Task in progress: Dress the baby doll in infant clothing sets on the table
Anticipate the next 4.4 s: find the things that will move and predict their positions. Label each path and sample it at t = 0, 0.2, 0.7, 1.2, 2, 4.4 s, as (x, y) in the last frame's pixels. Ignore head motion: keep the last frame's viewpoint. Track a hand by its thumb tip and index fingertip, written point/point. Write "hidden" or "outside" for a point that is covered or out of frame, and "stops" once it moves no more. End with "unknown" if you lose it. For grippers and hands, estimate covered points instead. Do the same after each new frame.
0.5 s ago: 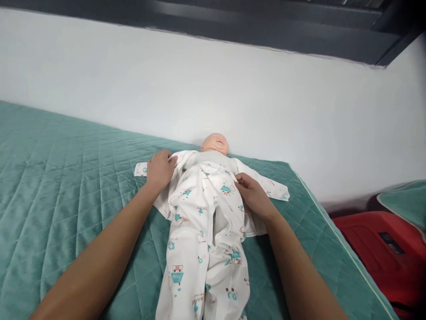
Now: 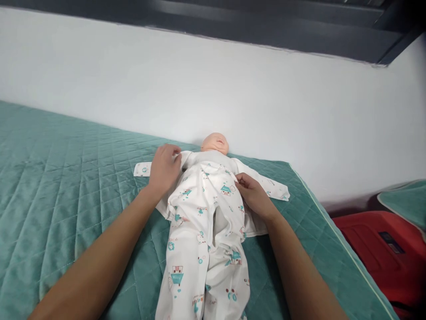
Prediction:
left hand: (178, 156)/(180, 153) (192, 166)/(193, 169) (194, 170)/(194, 175) (187, 185)/(190, 180) (182, 179)/(185, 177) unknown
right hand: (233, 180)/(234, 185) (233, 180)/(234, 185) (236, 176)/(237, 180) (236, 181)/(237, 183) (237, 189)/(238, 189) (228, 190)/(224, 180)

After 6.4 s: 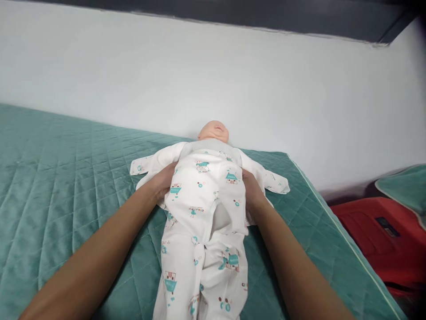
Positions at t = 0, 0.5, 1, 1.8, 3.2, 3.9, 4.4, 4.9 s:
white printed baby pants: (203, 227) (203, 227) (205, 224) (203, 223) (205, 214) (202, 213) (202, 210) (203, 208)
right hand: (225, 177)/(223, 174) (228, 169)/(224, 174) (232, 173)/(228, 174) (236, 165)/(236, 166) (224, 151)/(226, 159) (228, 157)/(233, 165) (230, 152)/(228, 153) (232, 159)/(227, 149)

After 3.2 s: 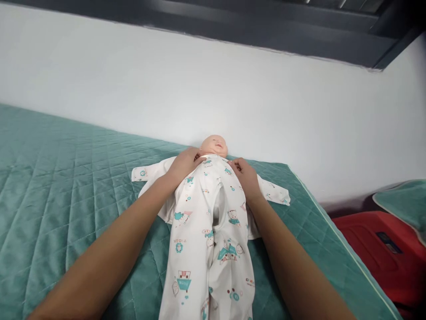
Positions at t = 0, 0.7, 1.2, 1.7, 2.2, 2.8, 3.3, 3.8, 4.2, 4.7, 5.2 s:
left hand: (205, 158)/(202, 160) (195, 155)/(192, 158) (194, 156)/(197, 154) (190, 172)/(194, 160) (185, 179)/(189, 163) (174, 177)/(176, 180) (186, 187)/(176, 197) (171, 183)/(164, 193) (161, 182)/(153, 194) (178, 183)/(177, 193) (214, 204)/(209, 196)
right hand: (229, 162)/(231, 169) (233, 167)/(237, 176) (234, 162)/(231, 163) (237, 169)/(231, 159) (238, 174)/(232, 163) (219, 207)/(225, 204) (220, 207)/(223, 210) (219, 204)/(225, 201) (224, 195)/(221, 192) (218, 197)/(220, 188) (227, 197)/(227, 195)

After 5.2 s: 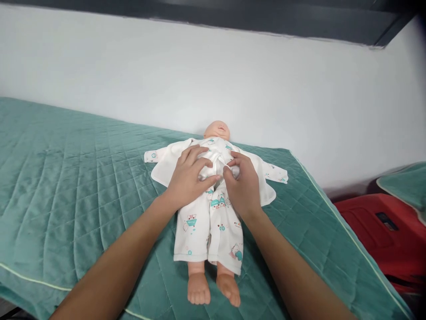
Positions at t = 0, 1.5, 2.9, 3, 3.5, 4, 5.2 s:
white printed baby pants: (210, 197) (213, 201) (218, 209) (222, 221) (216, 229) (217, 224) (218, 200)
left hand: (216, 174)/(213, 168) (178, 265)/(185, 262) (215, 273)/(219, 265) (218, 288)/(221, 283) outside/(211, 304) (190, 315)/(193, 314) (198, 200)/(208, 181)
right hand: (228, 168)/(228, 167) (209, 264)/(204, 264) (250, 289)/(239, 279) (265, 314)/(251, 305) outside (262, 254)/(246, 239) (239, 207)/(234, 202)

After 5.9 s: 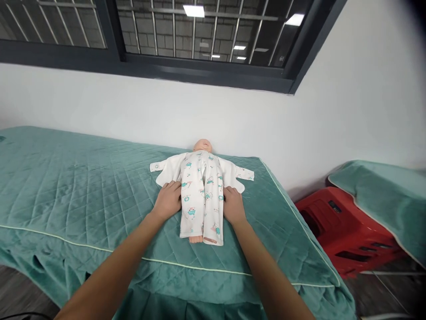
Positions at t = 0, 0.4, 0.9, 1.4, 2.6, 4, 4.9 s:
white printed baby shirt: (170, 169) (170, 169) (170, 169) (170, 169) (170, 174) (198, 167) (209, 172)
left hand: (183, 194)/(184, 194) (183, 199)/(185, 198) (186, 196)/(190, 191) (180, 194)/(185, 196) (153, 175)/(154, 179) (203, 174)/(195, 179) (205, 151)/(208, 145)
right hand: (220, 194)/(219, 195) (216, 197)/(215, 198) (218, 197)/(217, 201) (218, 197)/(217, 201) (250, 184)/(249, 187) (209, 146)/(211, 153) (212, 147)/(211, 151)

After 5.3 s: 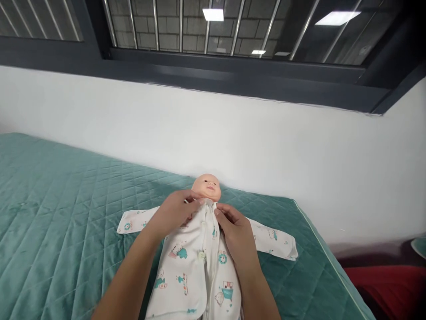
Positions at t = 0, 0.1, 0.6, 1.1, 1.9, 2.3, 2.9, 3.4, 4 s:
left hand: (202, 197)/(203, 201) (206, 200)/(209, 203) (208, 194)/(210, 201) (206, 204)/(211, 204) (208, 206)/(212, 202) (203, 210)/(211, 202) (203, 210)/(211, 201) (203, 208)/(213, 208) (201, 207)/(212, 205)

